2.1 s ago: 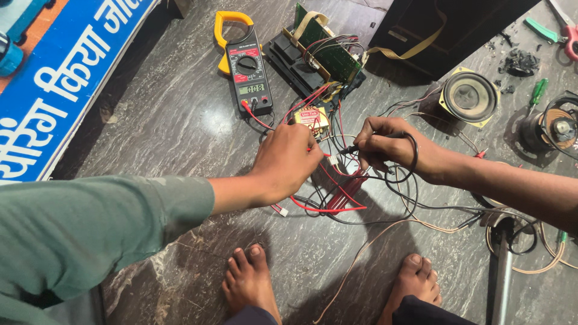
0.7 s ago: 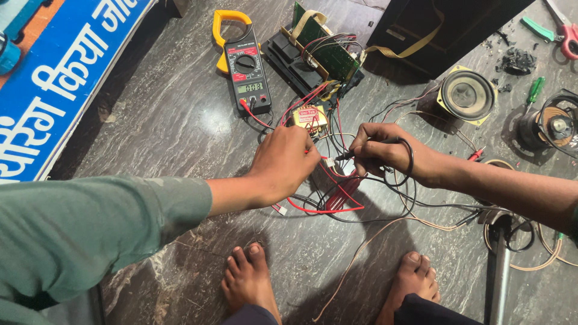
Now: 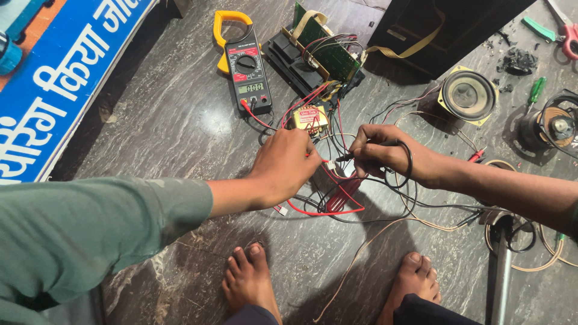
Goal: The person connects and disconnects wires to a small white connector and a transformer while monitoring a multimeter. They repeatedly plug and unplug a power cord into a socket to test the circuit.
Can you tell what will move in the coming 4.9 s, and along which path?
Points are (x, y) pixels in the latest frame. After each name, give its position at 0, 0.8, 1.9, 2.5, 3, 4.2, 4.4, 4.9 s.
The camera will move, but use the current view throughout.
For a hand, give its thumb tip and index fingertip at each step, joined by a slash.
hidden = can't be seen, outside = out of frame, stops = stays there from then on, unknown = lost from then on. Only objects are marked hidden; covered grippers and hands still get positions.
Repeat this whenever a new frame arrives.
red multimeter probe: (321, 161) (319, 166) (310, 178) (305, 183) hidden (302, 188) stops
black multimeter probe: (349, 157) (345, 161) (334, 173) (326, 179) (322, 178) (320, 183) stops
small white wire connector: (331, 165) (327, 170) (318, 180) (312, 185) stops
left hand: (316, 154)/(310, 163) (312, 159)/(303, 168) (303, 172)/(297, 177) (298, 177)/(292, 183) (298, 174)/(292, 179) (297, 182)/(292, 189) stops
right hand: (357, 148)/(358, 158) (355, 154)/(357, 162) (343, 168)/(343, 175) (334, 180)/(335, 180) (328, 183)/(328, 178) (321, 188)/(320, 182) stops

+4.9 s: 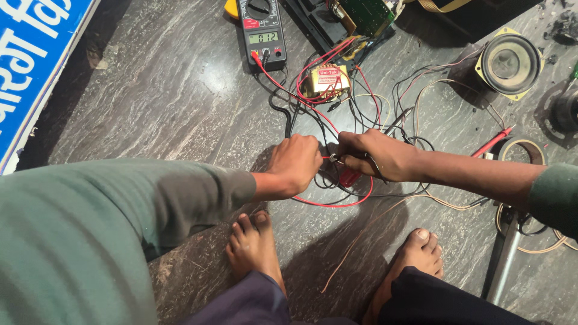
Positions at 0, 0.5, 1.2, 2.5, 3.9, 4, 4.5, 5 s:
red multimeter probe: (323, 158) (327, 157) (330, 155) hidden hidden (387, 128) (527, 95) (567, 107)
black multimeter probe: (344, 155) (347, 154) (346, 153) (338, 143) (397, 138) (412, 134) (491, 112) (521, 125)
left hand: (316, 153)/(309, 160) (321, 155)/(314, 159) (323, 152)/(316, 159) (325, 157)/(320, 158) (371, 127)/(375, 135) (386, 122)/(388, 133) (521, 97)/(512, 109) (561, 112)/(550, 119)
right hand: (345, 162)/(341, 154) (347, 158)/(346, 149) (347, 156)/(351, 149) (345, 153)/(348, 149) (428, 153)/(423, 133) (451, 157)/(445, 127) outside outside

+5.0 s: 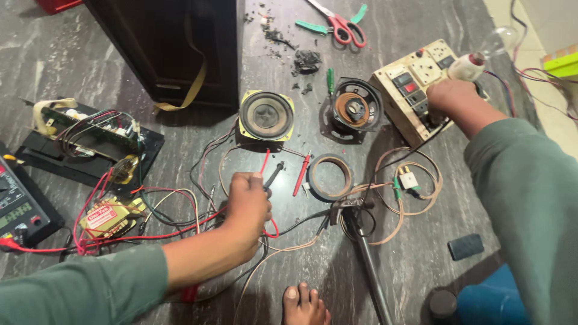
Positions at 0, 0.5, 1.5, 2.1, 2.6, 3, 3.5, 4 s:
black multimeter probe: (272, 178) (280, 179) (242, 213) stops
small white wire connector: hidden hidden hidden (124, 290) (103, 290) (80, 290) (82, 297) (70, 300)
black power plug with cord: (433, 117) (429, 112) (345, 173) (345, 173) (345, 173) (345, 173) hidden hidden
left hand: (258, 176)/(261, 181) (268, 174)/(271, 180) outside (136, 303)/(148, 291) (122, 284)/(130, 290) (85, 293)/(94, 299) (84, 291)/(83, 304) (77, 293)/(77, 310)
right hand: (433, 124)/(432, 106) (423, 118)/(421, 113) (147, 320)/(105, 321) (112, 313)/(118, 298) (99, 307)/(94, 296) (128, 294)/(91, 290) (122, 289)/(84, 291) (110, 300)/(72, 298)

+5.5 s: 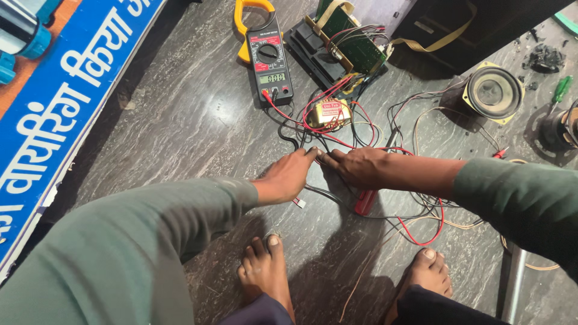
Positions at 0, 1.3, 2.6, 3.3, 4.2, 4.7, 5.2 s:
clamp multimeter with yellow jaws: (266, 53) (266, 53) (266, 53) (266, 53) (266, 53) (266, 53) (264, 40)
red multimeter probe: hidden hidden hidden hidden (342, 192) (364, 185) (336, 206)
small white wire connector: (317, 153) (331, 166) (338, 165) stops
left hand: (297, 170)/(316, 150) (305, 199)/(312, 186) (402, 238)/(401, 238) (336, 211)/(336, 212) (344, 190)/(351, 202) (252, 72)/(246, 75) (274, 40)/(245, 42)
right hand: (344, 174)/(314, 150) (357, 178)/(341, 159) (424, 233)/(420, 224) (395, 232)/(393, 226) (351, 193)/(342, 181) (352, 192)/(348, 192) (322, 216)/(327, 211)

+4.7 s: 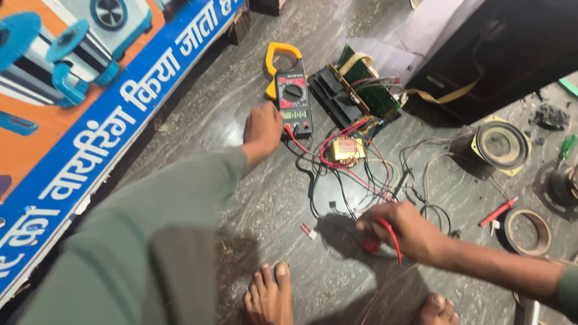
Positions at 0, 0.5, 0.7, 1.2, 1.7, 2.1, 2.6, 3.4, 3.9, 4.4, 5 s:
clamp multimeter with yellow jaws: (292, 92) (291, 82) (292, 79) (288, 71) (289, 76) (292, 81) (291, 80) (293, 87) stops
red multimeter probe: (379, 221) (353, 239) (355, 240) (350, 231) (352, 233) (351, 240) (349, 238) (345, 235) (341, 230) (328, 228) (320, 225)
left hand: (281, 110)/(276, 113) (303, 84)/(277, 84) (304, 80)/(285, 83) (300, 67)/(285, 75) (292, 80)/(284, 67) (296, 75)/(283, 80) (295, 71)/(285, 80) (289, 85)/(283, 74) (292, 83)/(286, 71) (291, 85)/(288, 74) (291, 83)/(288, 76)
right hand: (368, 227)/(364, 227) (340, 247)/(344, 243) (341, 247)/(343, 246) (344, 238)/(339, 236) (345, 242)/(337, 238) (347, 247)/(349, 244) (345, 240)/(344, 235) (342, 244)/(336, 240) (336, 239)/(331, 236) (327, 237)/(320, 234) (320, 233)/(315, 231)

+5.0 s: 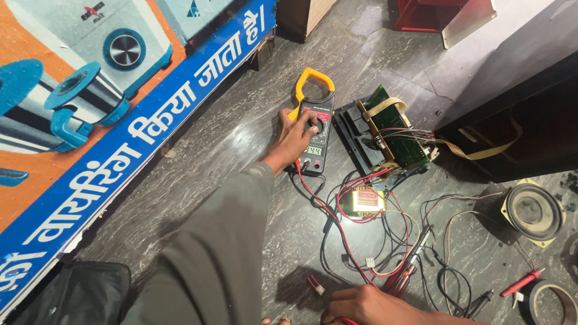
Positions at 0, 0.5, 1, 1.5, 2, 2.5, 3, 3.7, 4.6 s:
red multimeter probe: (341, 320) (350, 323) (439, 284) (441, 303) (436, 305) outside outside outside outside
left hand: (316, 130)/(314, 122) (319, 131)/(316, 121) (327, 175)/(319, 174) (446, 308)/(443, 316) (447, 323)/outside outside outside/(572, 304) outside outside
right hand: outside/(335, 324) outside (423, 290)/(422, 291) (442, 317)/(432, 302) outside/(451, 311) outside outside outside outside

